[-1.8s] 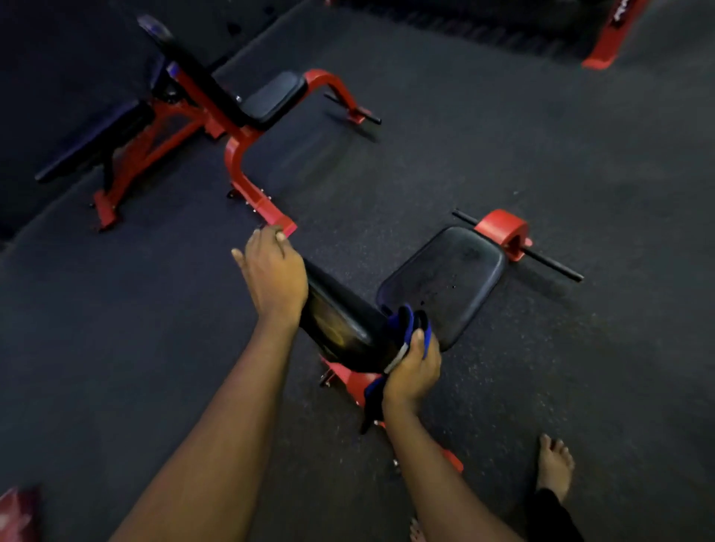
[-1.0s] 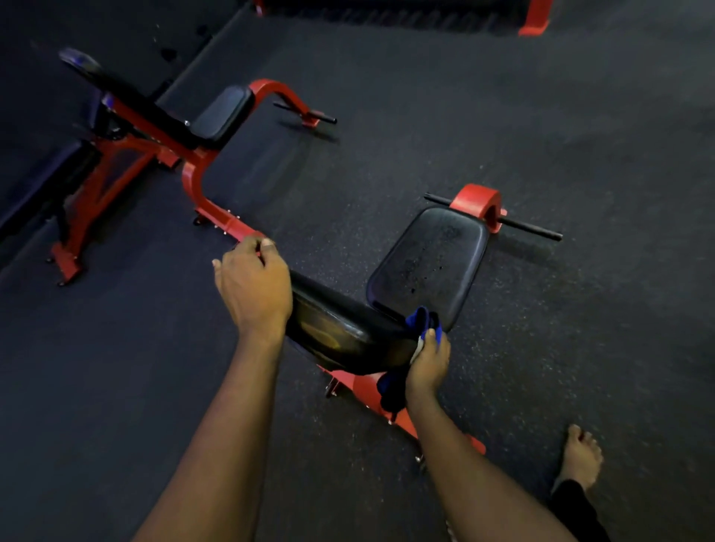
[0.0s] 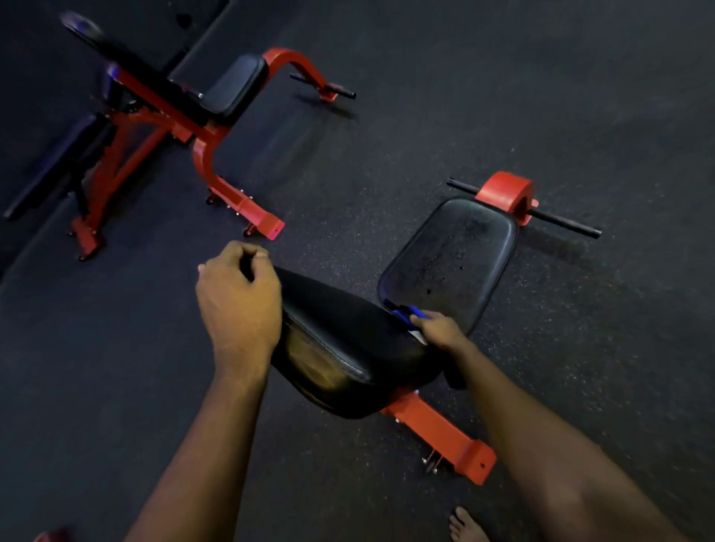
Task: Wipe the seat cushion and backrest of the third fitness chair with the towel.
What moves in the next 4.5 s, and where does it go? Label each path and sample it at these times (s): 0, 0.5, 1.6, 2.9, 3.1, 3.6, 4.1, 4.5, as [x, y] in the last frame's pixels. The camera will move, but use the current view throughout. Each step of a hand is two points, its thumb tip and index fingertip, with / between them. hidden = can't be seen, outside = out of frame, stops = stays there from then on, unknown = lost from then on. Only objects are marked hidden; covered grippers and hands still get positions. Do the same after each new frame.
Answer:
blue and gray towel: [411, 321] [396, 310] [368, 296] [291, 279] [260, 261] [219, 285] [289, 353] [221, 288]
left hand: [258, 253]/[273, 253] [251, 254]/[268, 249] [248, 255]/[266, 244] [218, 255]/[223, 244] [200, 274]/[202, 265] [110, 374]/[128, 353] [120, 368]/[146, 348] [99, 351]/[128, 329]
right hand: [411, 320]/[409, 320] [397, 308]/[400, 311] [367, 289]/[377, 301] [279, 268]/[285, 285] [246, 257]/[254, 275] [193, 340]/[201, 312] [262, 397]/[241, 330] [184, 308]/[193, 255]

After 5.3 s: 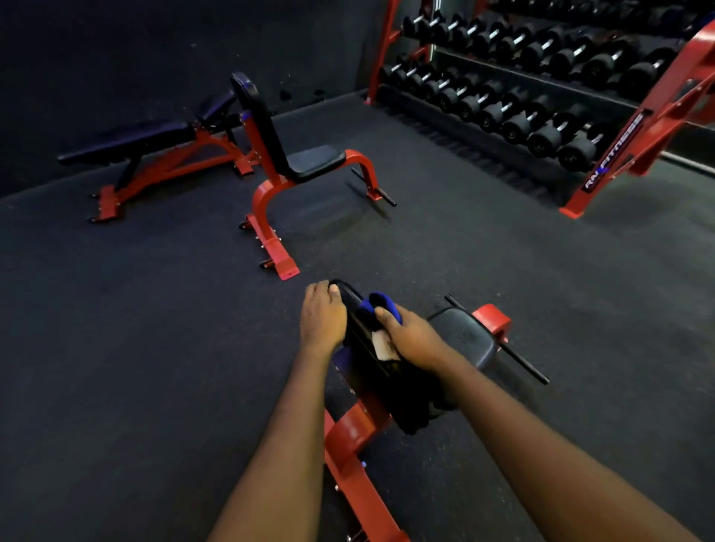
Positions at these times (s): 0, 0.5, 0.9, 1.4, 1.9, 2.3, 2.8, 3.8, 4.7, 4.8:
blue and gray towel: [384, 324] [371, 308] [445, 385] [531, 353] [562, 314] [507, 325] [467, 329] [471, 338] [471, 331] [475, 332]
left hand: [328, 286]/[329, 285] [336, 290]/[323, 276] [358, 296]/[331, 288] [461, 321]/[443, 317] [517, 335]/[505, 333] [470, 363]/[459, 363] [440, 378]/[422, 379] [438, 387]/[426, 402] [449, 384]/[436, 405] [449, 384]/[437, 404]
right hand: [376, 310]/[373, 307] [369, 303]/[360, 316] [425, 364]/[421, 379] [512, 324]/[493, 330] [543, 298]/[528, 306] [492, 315]/[499, 324] [456, 331]/[448, 329] [472, 356]/[452, 346] [469, 344]/[452, 333] [472, 348]/[455, 336]

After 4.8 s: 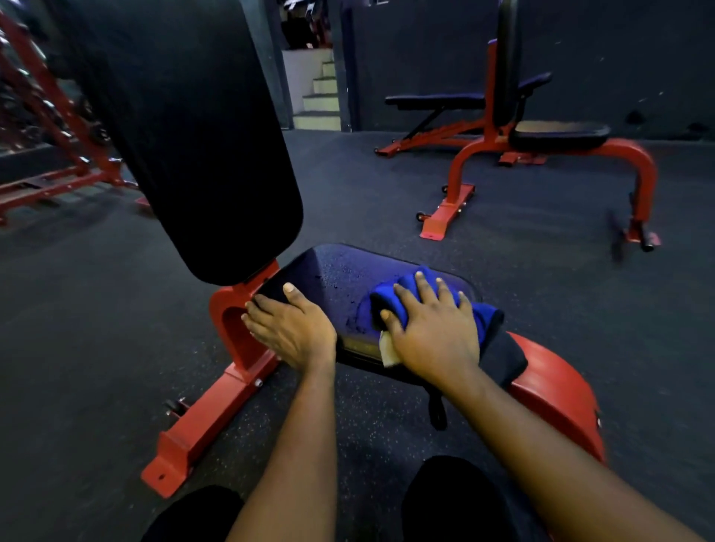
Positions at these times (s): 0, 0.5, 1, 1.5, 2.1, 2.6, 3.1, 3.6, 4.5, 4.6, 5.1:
blue and gray towel: [436, 315] [454, 309] [460, 297] [447, 289] [452, 281] [452, 286] [421, 298] [407, 302] [409, 305] [411, 303] [415, 323]
left hand: [283, 288]/[255, 299] [286, 289]/[255, 298] [289, 288]/[261, 298] [292, 293]/[266, 297] [277, 284]/[259, 286] [275, 286]/[261, 285] [288, 266]/[288, 252] [378, 232]/[360, 243] [278, 282]/[265, 279] [278, 282]/[267, 280] [370, 285]/[372, 257]
right hand: [387, 311]/[398, 286] [426, 301]/[435, 280] [435, 286]/[440, 267] [417, 283]/[425, 262] [400, 267]/[416, 262] [398, 269]/[411, 257] [409, 257]/[403, 239] [411, 222]/[429, 235] [367, 284]/[381, 260] [367, 283]/[380, 259] [406, 281]/[427, 276]

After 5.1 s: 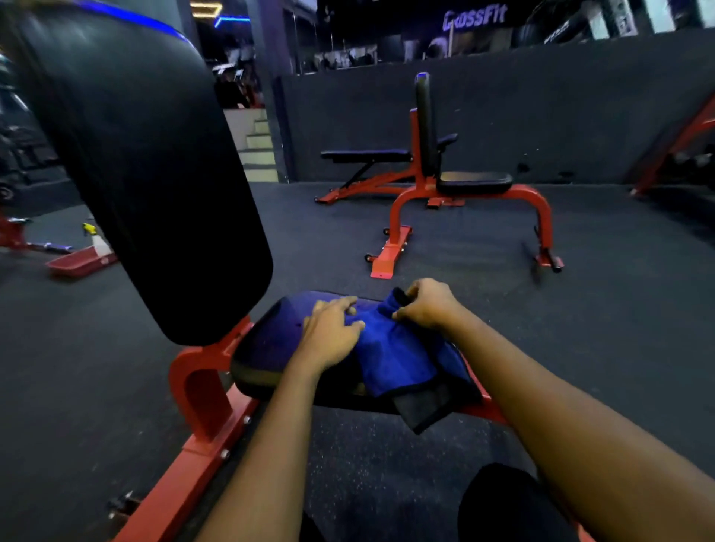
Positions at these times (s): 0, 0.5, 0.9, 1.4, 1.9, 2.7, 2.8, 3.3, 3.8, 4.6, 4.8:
blue and gray towel: [404, 355] [457, 229] [500, 227] [492, 218] [488, 215] [481, 221] [481, 226] [484, 208] [472, 244] [488, 249] [457, 282]
left hand: [359, 324]/[355, 297] [394, 239]/[399, 216] [455, 205]/[451, 208] [424, 202]/[412, 201] [416, 144]/[414, 159] [411, 155]/[403, 153] [408, 167]/[409, 162] [413, 133]/[407, 135] [413, 167]/[402, 166] [449, 217]/[465, 208] [434, 215]/[433, 223]
right hand: [390, 316]/[408, 310] [470, 170]/[474, 156] [539, 131]/[545, 121] [593, 165]/[603, 157] [620, 183]/[628, 180] [589, 177]/[594, 172] [586, 190]/[589, 185] [612, 166]/[616, 171] [573, 180]/[577, 183] [524, 205]/[518, 175] [480, 210]/[472, 213]

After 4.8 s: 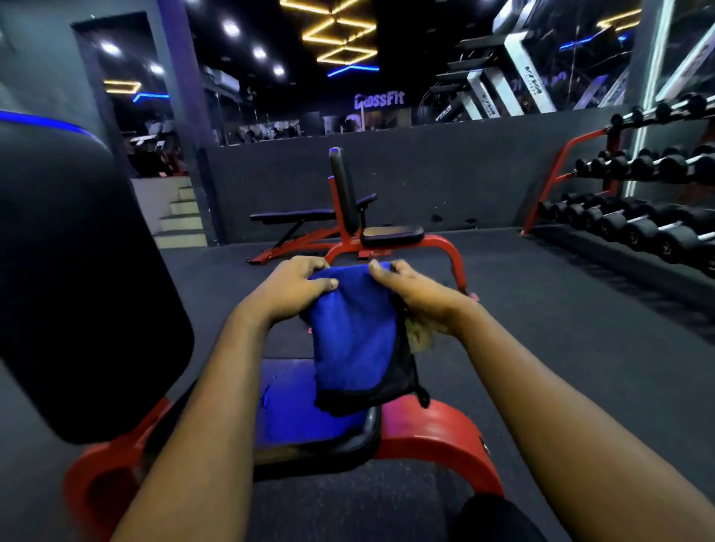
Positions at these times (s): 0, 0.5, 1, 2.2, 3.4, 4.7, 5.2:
blue and gray towel: [360, 338] [326, 378] [300, 337] [276, 335] [338, 410] [304, 385] [287, 379]
left hand: [333, 281]/[332, 288] [289, 314]/[281, 317] [268, 274]/[269, 282] [220, 271]/[212, 293] [190, 419]/[189, 421] [173, 424]/[156, 425] [172, 425]/[155, 426]
right hand: [367, 274]/[364, 276] [338, 354]/[333, 346] [321, 358]/[335, 336] [319, 328]/[319, 320] [304, 408]/[308, 374] [280, 379]/[266, 361] [271, 377]/[251, 363]

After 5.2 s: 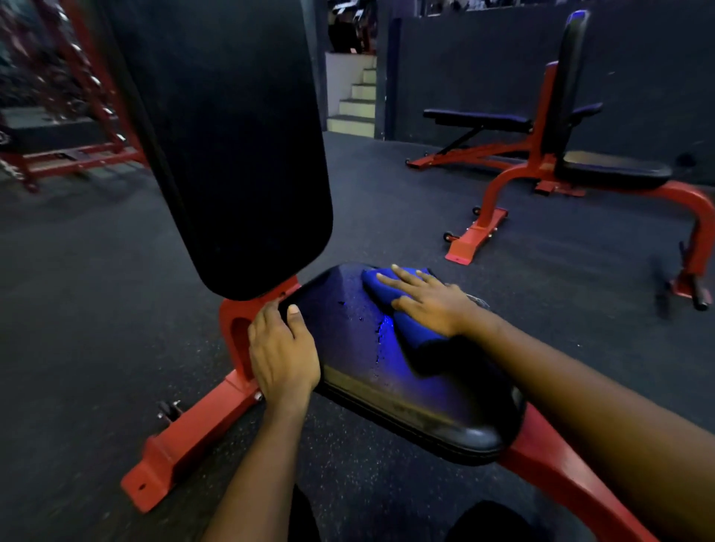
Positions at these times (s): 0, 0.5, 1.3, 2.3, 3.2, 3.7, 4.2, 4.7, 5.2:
blue and gray towel: [413, 311] [398, 299] [384, 295] [347, 294] [310, 351] [325, 329] [342, 311] [413, 330] [385, 379]
left hand: [290, 311]/[277, 303] [287, 310]/[274, 301] [284, 311]/[273, 301] [262, 310]/[260, 298] [193, 241]/[153, 207] [194, 243]/[139, 205] [196, 246]/[150, 206] stops
right hand: [397, 302]/[380, 277] [382, 287]/[366, 266] [361, 289]/[343, 269] [317, 277]/[308, 268] [263, 343]/[244, 317] [294, 319]/[276, 292] [312, 297]/[303, 278] [388, 302]/[380, 283] [352, 348]/[342, 316]

